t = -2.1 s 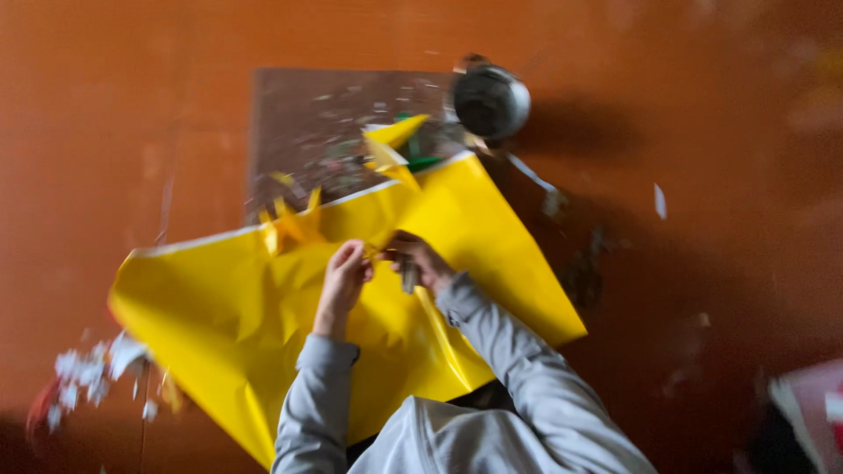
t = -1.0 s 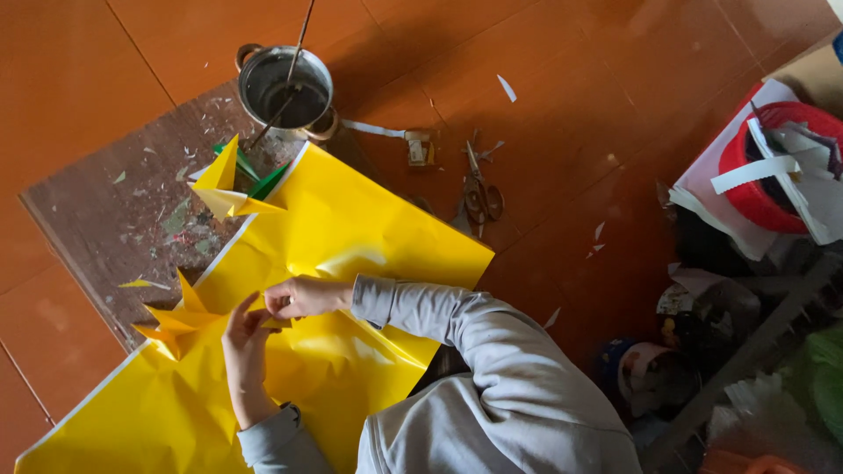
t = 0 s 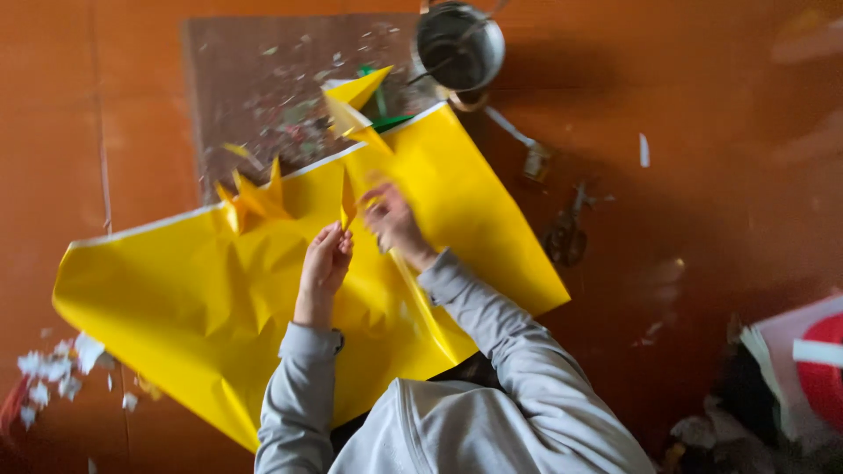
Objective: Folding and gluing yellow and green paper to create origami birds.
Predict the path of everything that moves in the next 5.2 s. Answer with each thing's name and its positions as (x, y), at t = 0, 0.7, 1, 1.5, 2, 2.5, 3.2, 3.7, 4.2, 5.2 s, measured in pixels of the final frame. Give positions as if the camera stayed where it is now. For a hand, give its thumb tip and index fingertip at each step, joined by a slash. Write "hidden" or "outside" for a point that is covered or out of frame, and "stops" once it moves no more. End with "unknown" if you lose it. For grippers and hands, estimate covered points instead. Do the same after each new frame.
small metal stapler: (386, 237) (365, 218) (376, 218) (351, 184) (358, 197) (366, 212) (369, 194) (383, 238) (380, 235) (365, 235)
folded yellow paper piece: (346, 201) (339, 203) (355, 203) (295, 207) (239, 203) stops
folded yellow paper piece: (345, 117) (345, 117) (345, 117) (345, 117) (324, 131) (333, 192) (312, 196) (336, 214) (352, 211) (335, 215)
left hand: (335, 226)/(340, 226) (338, 224)/(338, 215) (351, 230)/(349, 209) (321, 217)/(322, 218) (307, 217)/(287, 198) (328, 219)/(316, 198) (310, 212)/(307, 188) (337, 223)/(336, 219) (336, 219)/(335, 220) (309, 215)/(316, 216)
right hand: (371, 209)/(371, 179) (351, 224)/(352, 223) (361, 216)/(367, 218) (340, 196)/(344, 182) (341, 166)/(336, 153) (363, 207)/(340, 206) (353, 196)/(348, 196) (355, 218)/(348, 212) (360, 209)/(358, 207) (351, 202)/(344, 200)

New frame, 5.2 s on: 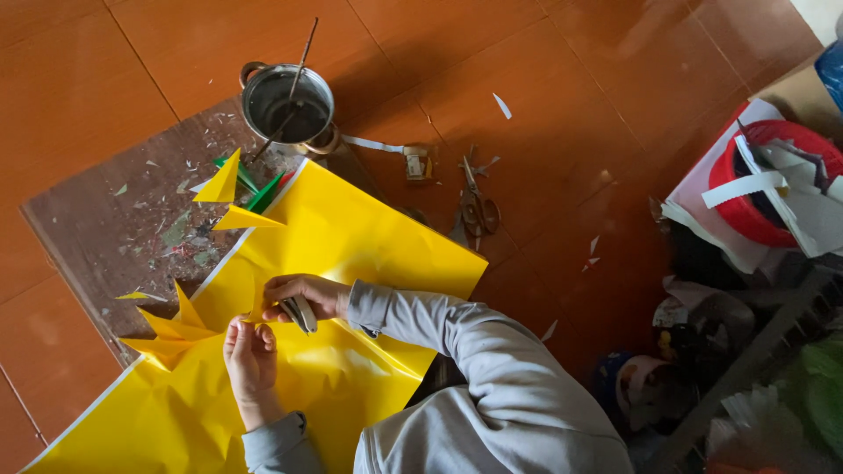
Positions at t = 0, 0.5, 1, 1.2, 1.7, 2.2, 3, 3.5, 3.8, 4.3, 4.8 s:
small metal stapler: (300, 313) (306, 321) (285, 310) (284, 316) (279, 295) (280, 301) (275, 293) (294, 294) (293, 291) (286, 279) (298, 284)
folded yellow paper piece: (256, 313) (262, 318) (272, 331) (275, 337) (262, 307) (261, 299) (255, 294) (280, 290) (280, 287) (190, 315) (188, 322)
left hand: (241, 322)/(248, 319) (251, 322)/(251, 318) (263, 331)/(254, 314) (264, 328)/(253, 310) (263, 323)/(274, 320) (258, 323)/(266, 320) (251, 317)/(255, 315) (266, 314)/(265, 304) (277, 316)/(265, 296) (225, 321)/(238, 322) (238, 314)/(243, 304)
right hand: (270, 291)/(265, 292) (268, 311)/(264, 308) (273, 330)/(274, 327) (275, 336)/(274, 332) (264, 315)/(260, 300) (263, 319)/(246, 294) (263, 306)/(265, 295) (271, 315)/(268, 304) (271, 309)/(272, 300) (282, 287)/(281, 281) (283, 237)/(277, 226)

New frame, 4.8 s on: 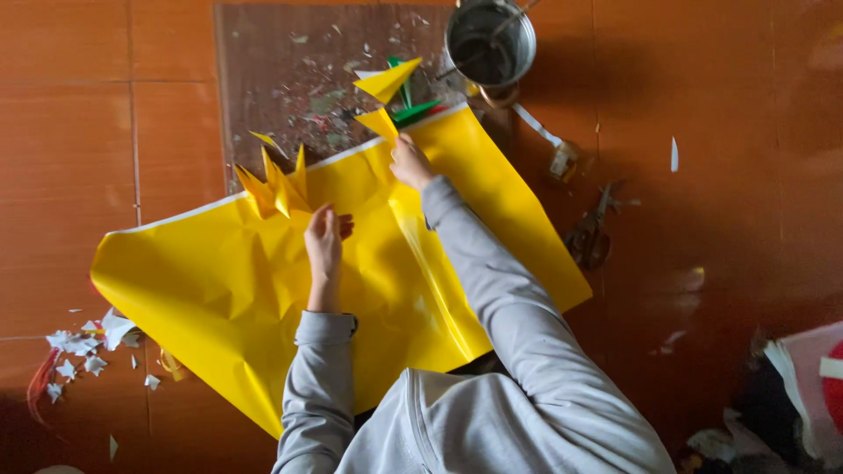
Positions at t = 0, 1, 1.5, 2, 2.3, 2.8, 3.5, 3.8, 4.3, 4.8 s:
small metal stapler: (392, 214) (409, 235) (401, 230) (401, 232) (396, 229) (399, 237) (396, 229) (386, 222) (382, 228) (384, 238)
folded yellow paper piece: (379, 124) (379, 222) (383, 210) (380, 210) (378, 204) (377, 221) (374, 231) (376, 238) stops
left hand: (327, 209)/(333, 202) (371, 223)/(368, 217) (359, 217)/(360, 218) (351, 216)/(351, 214) (342, 215)/(342, 213) (348, 216)/(357, 218) (353, 225)/(353, 210) (361, 228)/(359, 213) (363, 231)/(359, 209) (366, 233)/(364, 207)
right hand: (390, 161)/(390, 148) (390, 213)/(390, 206) (391, 204)/(391, 198) (389, 204)/(390, 198) (384, 200)/(382, 193) (379, 210)/(377, 205) (370, 227)/(370, 224) (366, 233)/(369, 232) (370, 241)/(368, 235) (374, 247)/(373, 241)

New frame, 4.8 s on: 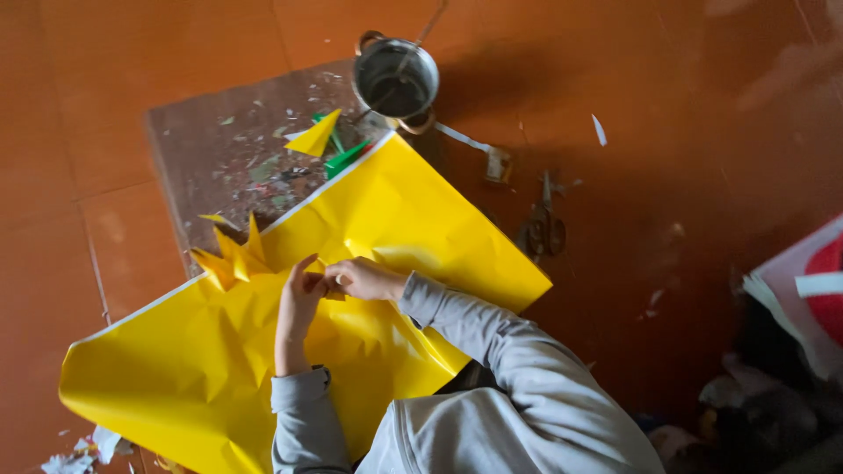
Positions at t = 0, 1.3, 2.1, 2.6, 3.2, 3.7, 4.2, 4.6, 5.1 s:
small metal stapler: (340, 280) (369, 249) (357, 262) (361, 258) hidden hidden hidden (306, 191) (350, 245)
folded yellow paper piece: (331, 288) (333, 243) (360, 248) (363, 246) (264, 259) (255, 257) stops
folded yellow paper piece: (314, 137) (314, 137) (314, 137) (314, 137) (314, 137) (314, 137) (305, 132) (270, 163) (304, 215)
left hand: (325, 280)/(317, 256) (318, 266)/(325, 261) (333, 274)/(332, 257) (340, 274)/(333, 256) (261, 278)/(276, 265) (288, 262)/(293, 255) (330, 272)/(327, 270) (297, 288)/(299, 285) outside
right hand: (333, 292)/(330, 286) (364, 221)/(354, 223) (338, 269)/(349, 271) (342, 264)/(353, 264) (321, 161)/(314, 147) (304, 179)/(280, 157) (321, 155)/(320, 151) (301, 192)/(283, 171) (331, 246)/(320, 227)

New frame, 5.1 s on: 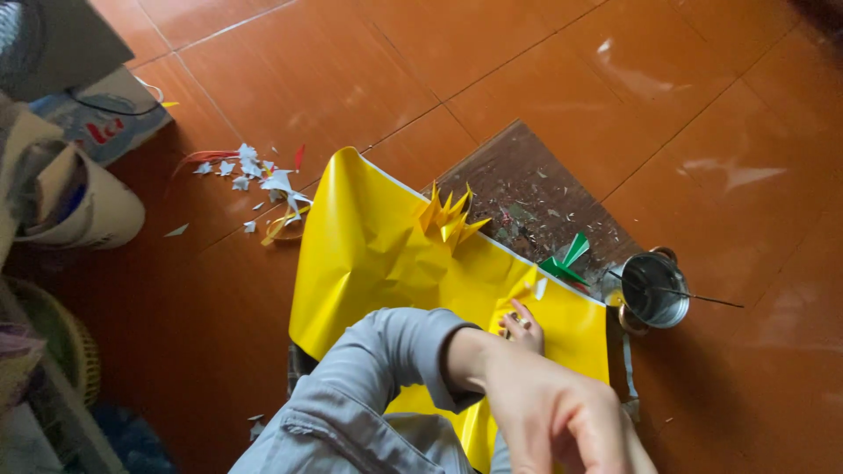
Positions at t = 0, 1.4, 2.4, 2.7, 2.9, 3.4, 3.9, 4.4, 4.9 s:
small metal stapler: (508, 329) (522, 343) (498, 346) (501, 351) (503, 354) (507, 346) (510, 344) (509, 331) (523, 326)
folded yellow paper piece: (526, 286) (536, 283) (508, 289) (502, 312) (507, 314) (525, 306) (520, 312) (512, 306) (529, 302)
left hand: outside/(556, 468) (506, 286)/(499, 272) (495, 298)/(489, 297) (500, 307)/(500, 303) (503, 319)/(495, 314) (501, 301)/(499, 301) (503, 303)/(503, 306) (497, 311)/(506, 299) (493, 308)/(493, 316)
right hand: (507, 314)/(513, 298) (527, 316)/(525, 298) (493, 322)/(490, 309) (507, 318)/(505, 320) (511, 322)/(512, 322) (528, 320)/(529, 317) (520, 317)/(518, 316) (497, 318)/(498, 319) (509, 311)/(520, 309)

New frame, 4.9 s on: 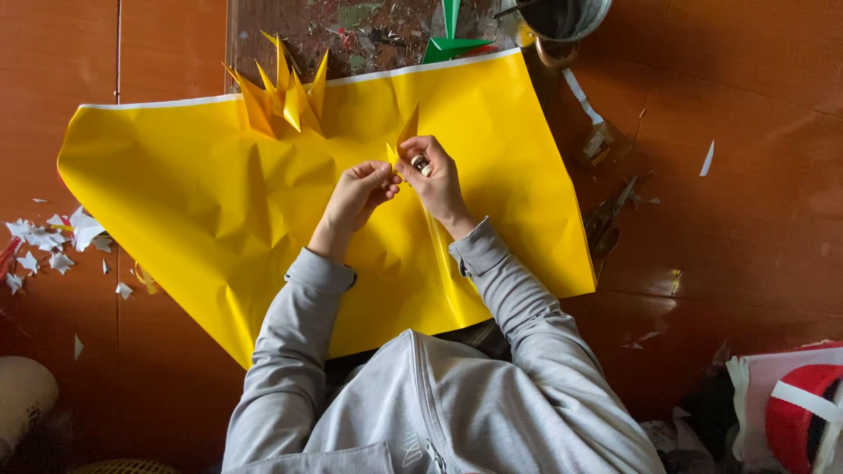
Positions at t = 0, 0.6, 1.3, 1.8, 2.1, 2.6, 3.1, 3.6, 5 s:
small metal stapler: (421, 165) (417, 164) (423, 171) (434, 61) (431, 83) (426, 119) (421, 157) (436, 152) (411, 190)
folded yellow paper piece: (402, 141) (388, 129) (424, 148) (332, 138) (333, 128) stops
folded green paper piece: (452, 49) (452, 49) (452, 49) (452, 49) (464, 33) (364, 147) (393, 195) (404, 181) (382, 146)
left hand: (384, 165)/(392, 170) (371, 151)/(376, 153) (393, 177)/(397, 149) (343, 138)/(355, 159) (359, 149)/(361, 154) (363, 139)/(369, 145) (402, 168)/(400, 170) (397, 174)/(402, 165) (358, 147)/(362, 146)
right hand: (396, 162)/(403, 149) (420, 145)/(407, 133) (403, 160)/(403, 162) (420, 71)/(426, 70) (424, 59)/(423, 75) (391, 205)/(377, 184) (407, 155)/(409, 163) (426, 143)/(425, 153) (409, 147)/(396, 142)

